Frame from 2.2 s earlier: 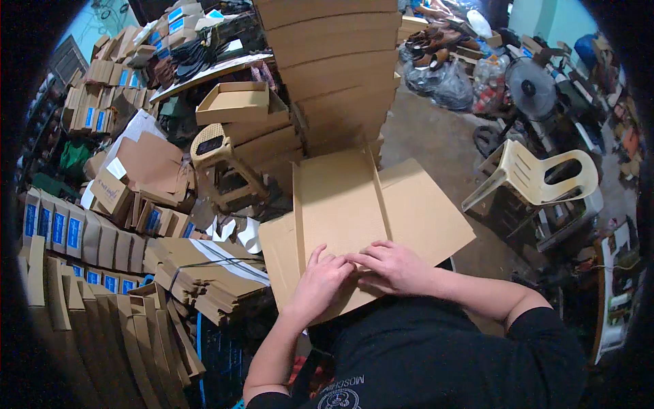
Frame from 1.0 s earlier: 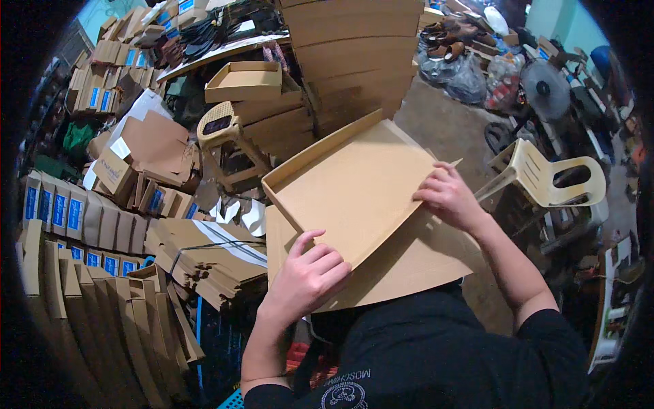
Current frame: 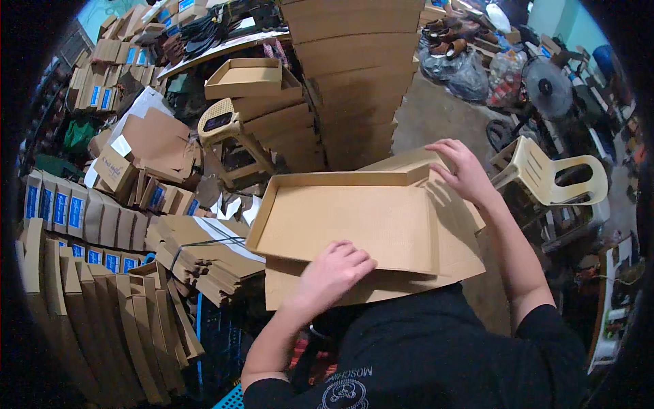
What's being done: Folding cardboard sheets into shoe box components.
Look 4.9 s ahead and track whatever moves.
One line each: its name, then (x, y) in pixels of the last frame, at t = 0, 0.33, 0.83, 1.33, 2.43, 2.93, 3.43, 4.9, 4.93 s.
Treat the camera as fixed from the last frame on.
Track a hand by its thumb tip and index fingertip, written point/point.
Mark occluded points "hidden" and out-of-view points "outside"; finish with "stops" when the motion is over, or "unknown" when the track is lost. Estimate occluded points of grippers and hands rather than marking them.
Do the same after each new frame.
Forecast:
brown cardboard box lid: (345, 220) (360, 236) (349, 235) (345, 238) (351, 204) (344, 208) (356, 202) (352, 191) (351, 191)
left hand: (359, 275)/(369, 263) (306, 270)/(316, 260) (302, 277)/(294, 239) (297, 270)/(275, 258) (322, 250)/(319, 234) (306, 242)/(305, 234) (319, 269)/(326, 221) (344, 245)/(342, 243) (343, 244)/(342, 243)
right hand: (432, 166)/(431, 150) (424, 198)/(406, 162) (407, 237)/(409, 208) (468, 294)/(420, 221) (411, 234)/(402, 226) (415, 244)/(395, 225) (421, 214)/(402, 197) (401, 232)/(404, 226) (400, 230)/(402, 224)

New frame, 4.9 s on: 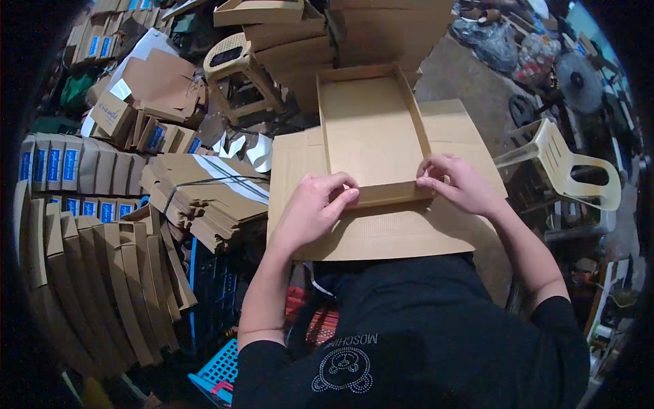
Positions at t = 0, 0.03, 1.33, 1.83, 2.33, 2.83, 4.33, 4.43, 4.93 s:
left hand: (356, 192)/(354, 190) (356, 191)/(354, 189) (354, 203)/(359, 198) (356, 204)/(352, 200) (356, 205)/(354, 200) (363, 210)/(358, 198) stops
right hand: (420, 187)/(423, 180) (419, 184)/(421, 177) (414, 200)/(416, 197) (410, 200)/(419, 195) (411, 197)/(412, 190) (425, 200)/(412, 169) (445, 188)/(445, 182) (444, 187)/(444, 181) (444, 180)/(446, 176)

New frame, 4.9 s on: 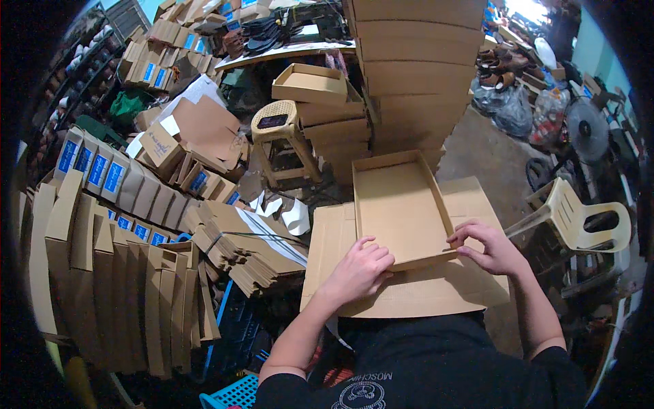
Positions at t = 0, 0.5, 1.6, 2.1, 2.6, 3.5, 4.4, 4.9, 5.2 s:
brown cardboard box lid: (402, 209) (398, 175) (291, 86) (301, 66) (307, 76) (319, 79) stops
creased brown cardboard sheet: (407, 275) (407, 275) (407, 275) (407, 275) (407, 275) (407, 275) (418, 256) (410, 260) (400, 253)
left hand: (387, 273)/(385, 265) (385, 261)/(388, 252) (388, 252)/(362, 225) (388, 259)/(371, 229) (389, 261)/(374, 229) (390, 260)/(376, 228) (342, 246)/(326, 224) (332, 239)/(314, 236) (325, 234)/(307, 224)
right hand: (459, 249)/(461, 245) (476, 215)/(471, 195) (361, 100)/(348, 98) (338, 74)/(329, 77) (340, 73)/(332, 83) (341, 87)/(351, 93) (465, 229)/(481, 209) (482, 231)/(495, 220) (481, 234)/(497, 205)

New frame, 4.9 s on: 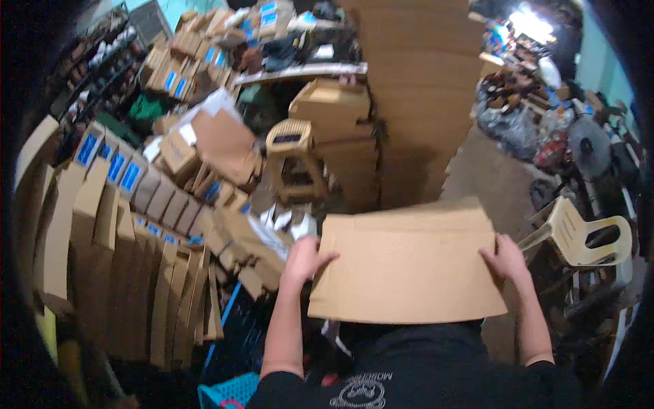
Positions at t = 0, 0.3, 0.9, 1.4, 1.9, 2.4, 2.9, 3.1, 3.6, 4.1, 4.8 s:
creased brown cardboard sheet: (407, 269) (402, 266) (400, 234) (403, 229) (390, 231) (390, 209) (396, 248) (399, 254) (402, 244) (398, 244) (411, 273)
left hand: (337, 254)/(320, 251) (330, 249)/(314, 239) (316, 231)/(309, 218) (329, 241)/(308, 209) (316, 229)/(302, 205) (292, 227)/(291, 213) (322, 240)/(311, 221) (331, 256)/(316, 230) (377, 285)/(378, 275) (370, 279)/(366, 277) (333, 240)/(322, 226)
right hand: (481, 249)/(495, 239) (480, 252)/(497, 224) (493, 219)/(497, 200) (495, 214)/(503, 186) (492, 212)/(499, 190) (501, 213)/(509, 194) (460, 273)/(454, 261) (449, 284)/(445, 269) (441, 271)/(444, 266) (442, 273)/(446, 271) (413, 325)/(403, 320)

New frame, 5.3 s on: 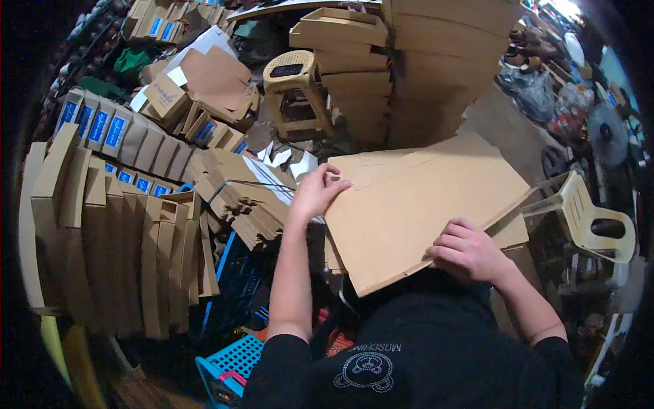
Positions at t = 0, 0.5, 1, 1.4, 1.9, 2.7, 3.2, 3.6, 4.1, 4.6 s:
creased brown cardboard sheet: (421, 210) (408, 219) (428, 228) (409, 245) (412, 237) (426, 231) (428, 221) (424, 220) (425, 200) (423, 191)
left hand: (347, 184)/(336, 175) (322, 182)/(333, 164) (339, 190)/(344, 170) (328, 238)/(321, 230) (339, 238)/(342, 228) (358, 267)/(356, 260) (362, 260)/(358, 255) (351, 276)/(365, 267) (334, 203)/(361, 194) (371, 200)/(373, 191)
right hand: (439, 265)/(429, 251) (459, 276)/(458, 252) (535, 254)/(519, 234) (504, 258)/(493, 240) (535, 254)/(513, 232) (523, 244)/(517, 217) (513, 217)/(515, 210) (500, 219)/(505, 215) (500, 198)/(497, 204) (476, 204)/(480, 202)

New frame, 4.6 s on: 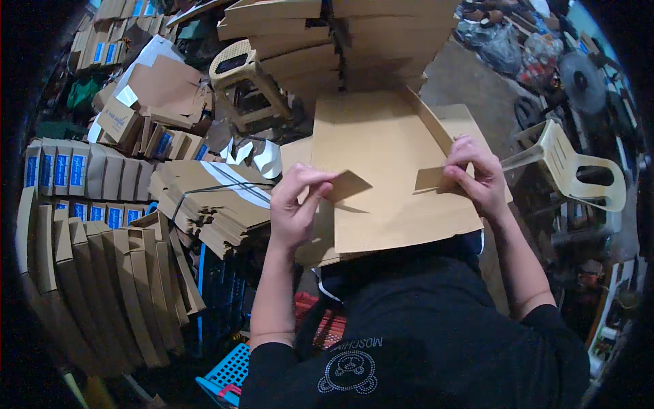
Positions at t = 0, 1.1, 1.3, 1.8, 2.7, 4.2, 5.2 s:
creased brown cardboard sheet: (383, 164) (366, 153) (372, 150) (374, 130) (369, 138) (363, 141) (370, 141)
left hand: (327, 184)/(328, 174) (308, 165)/(302, 157) (337, 183)/(341, 175) (361, 226)/(361, 196) (374, 194)/(362, 191) (378, 219)/(374, 212) (378, 217)/(366, 209)
right hand: (446, 168)/(451, 165) (443, 203)/(430, 168) (440, 191)/(429, 169) (435, 203)/(426, 186) (424, 192)/(420, 174) (420, 209)/(415, 202) (428, 203)/(431, 192)

